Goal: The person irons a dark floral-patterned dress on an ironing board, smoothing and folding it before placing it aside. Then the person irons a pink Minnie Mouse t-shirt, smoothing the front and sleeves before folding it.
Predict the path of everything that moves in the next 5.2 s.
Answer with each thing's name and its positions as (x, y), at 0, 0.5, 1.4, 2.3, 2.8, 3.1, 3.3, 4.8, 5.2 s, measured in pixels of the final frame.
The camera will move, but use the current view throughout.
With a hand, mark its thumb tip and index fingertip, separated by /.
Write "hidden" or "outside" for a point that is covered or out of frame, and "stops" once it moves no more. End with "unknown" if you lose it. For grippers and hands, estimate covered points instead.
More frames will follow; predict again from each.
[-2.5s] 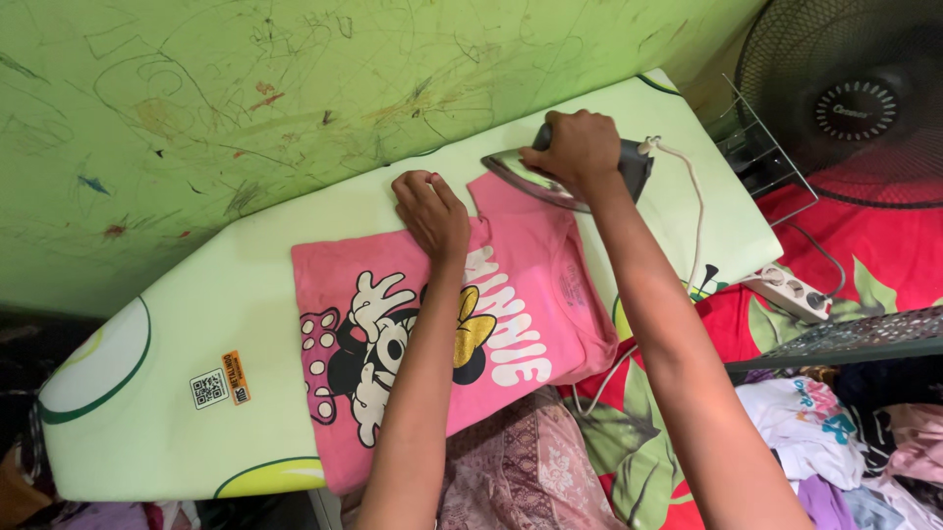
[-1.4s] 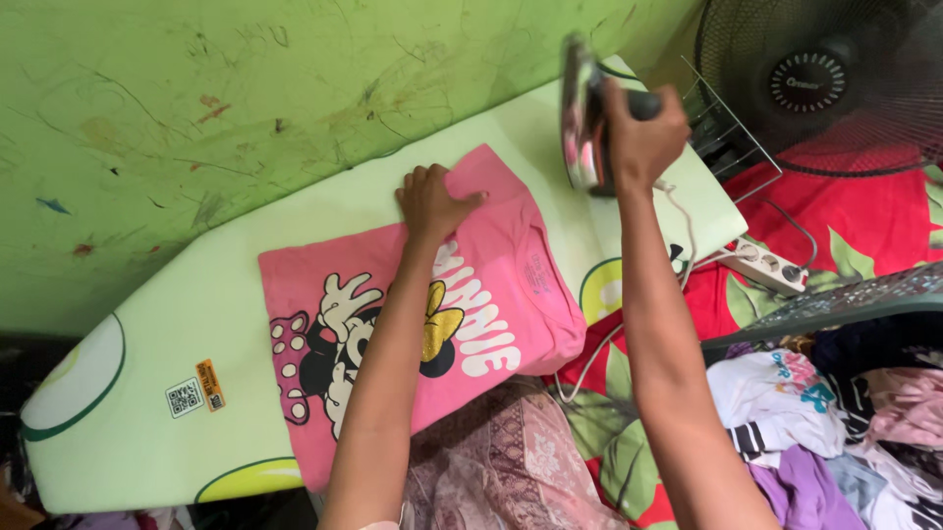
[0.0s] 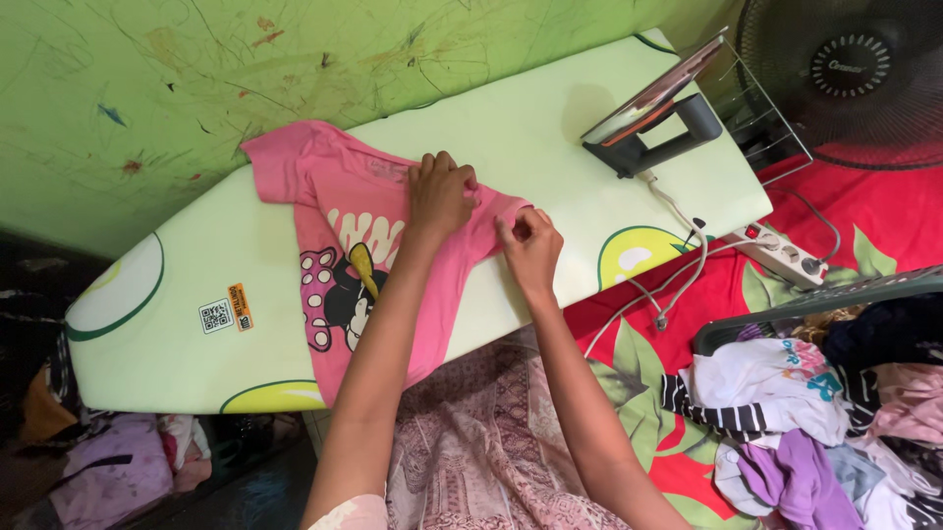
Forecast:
grey electric iron: (653, 121) (653, 121) (653, 121) (567, 253) (542, 228) (534, 204) (537, 228) (551, 203) (531, 209)
pink Minnie Mouse t-shirt: (376, 258) (383, 256) (405, 268) (394, 257) stops
left hand: (478, 198)/(472, 190) (480, 196)/(477, 185) (565, 191)/(543, 177) (504, 168)/(490, 170) (495, 167)/(481, 167) (490, 166)/(480, 164) stops
right hand: (499, 221)/(509, 229) (503, 249)/(529, 225) (583, 241)/(602, 220) (552, 222)/(576, 196) (529, 194)/(553, 168) (521, 163)/(545, 142) (528, 194)/(549, 166) (542, 166)/(569, 141) (520, 176)/(545, 152)

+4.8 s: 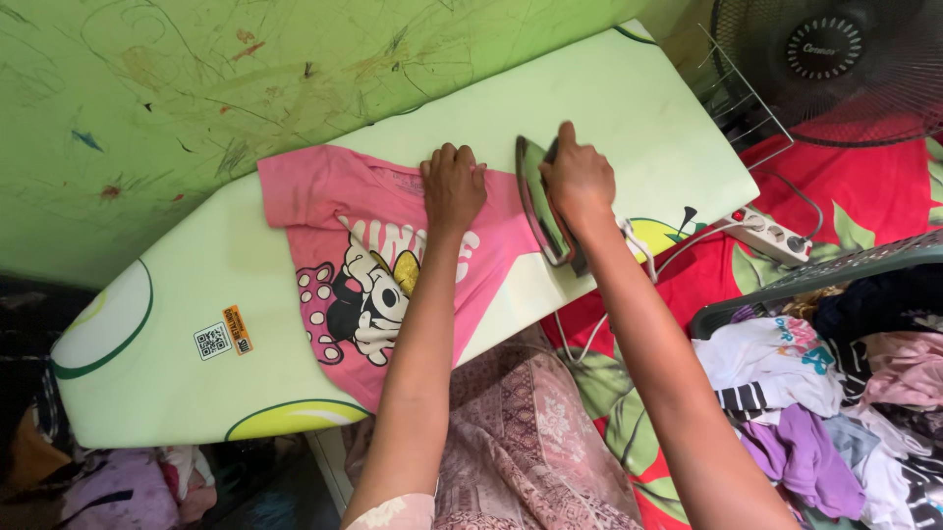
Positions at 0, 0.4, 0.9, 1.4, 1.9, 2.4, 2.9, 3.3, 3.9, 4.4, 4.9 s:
grey electric iron: (554, 203) (534, 211) (614, 195) (657, 198) (677, 195) (677, 195) (673, 192) (677, 153) (602, 233) (589, 213) (573, 190)
pink Minnie Mouse t-shirt: (395, 265) (395, 265) (394, 265) (422, 259) (430, 260) (446, 257) (459, 239) (459, 237) (453, 243) (456, 244) (456, 253)
left hand: (483, 168)/(472, 167) (483, 166)/(471, 166) (516, 194)/(508, 181) (555, 191)/(559, 172) (447, 171)/(450, 151) (471, 105)/(465, 98) (504, 103)/(511, 89) (523, 113)/(529, 112) (539, 117)/(547, 105) (552, 116)/(554, 109) (537, 100)/(533, 98)
right hand: (540, 166)/(566, 139) (518, 177)/(543, 151) (605, 159)/(635, 127) (647, 163)/(683, 139) (530, 207)/(524, 195) (559, 206)/(564, 199) (655, 177)/(679, 144) (671, 136)/(712, 112) (589, 217)/(613, 188) (565, 187)/(587, 159) (554, 165)/(576, 138)

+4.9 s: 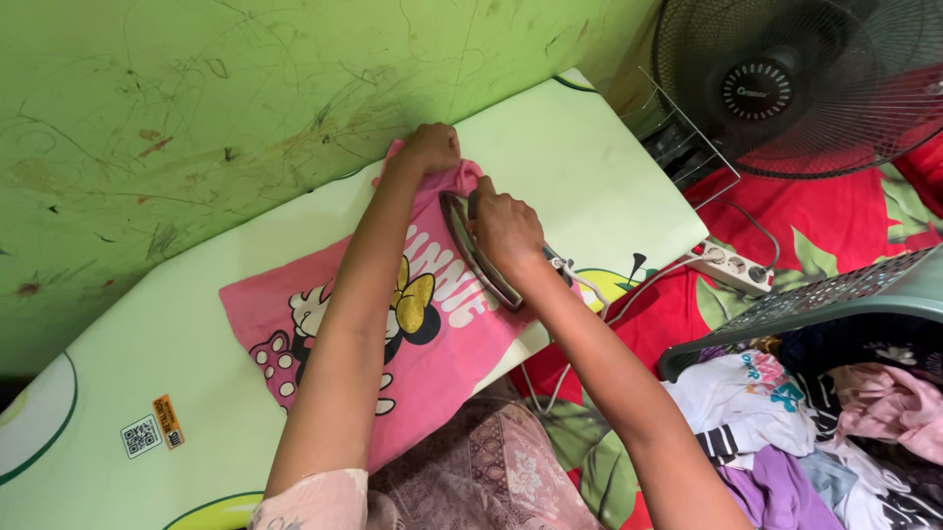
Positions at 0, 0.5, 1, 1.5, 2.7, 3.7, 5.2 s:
grey electric iron: (489, 247) (491, 249) (490, 260) (491, 264) (470, 236) (446, 248) (466, 207)
left hand: (459, 154)/(456, 152) (477, 181)/(468, 153) (471, 167)/(468, 151) (419, 143)/(426, 124) (380, 173)/(357, 153) (361, 193)/(344, 198) (381, 207)/(380, 194)
right hand: (468, 224)/(487, 196) (473, 224)/(490, 196) (471, 236)/(489, 206) (474, 243)/(491, 212) (459, 203)/(483, 182) (431, 229)/(441, 191) (458, 172)/(478, 147)

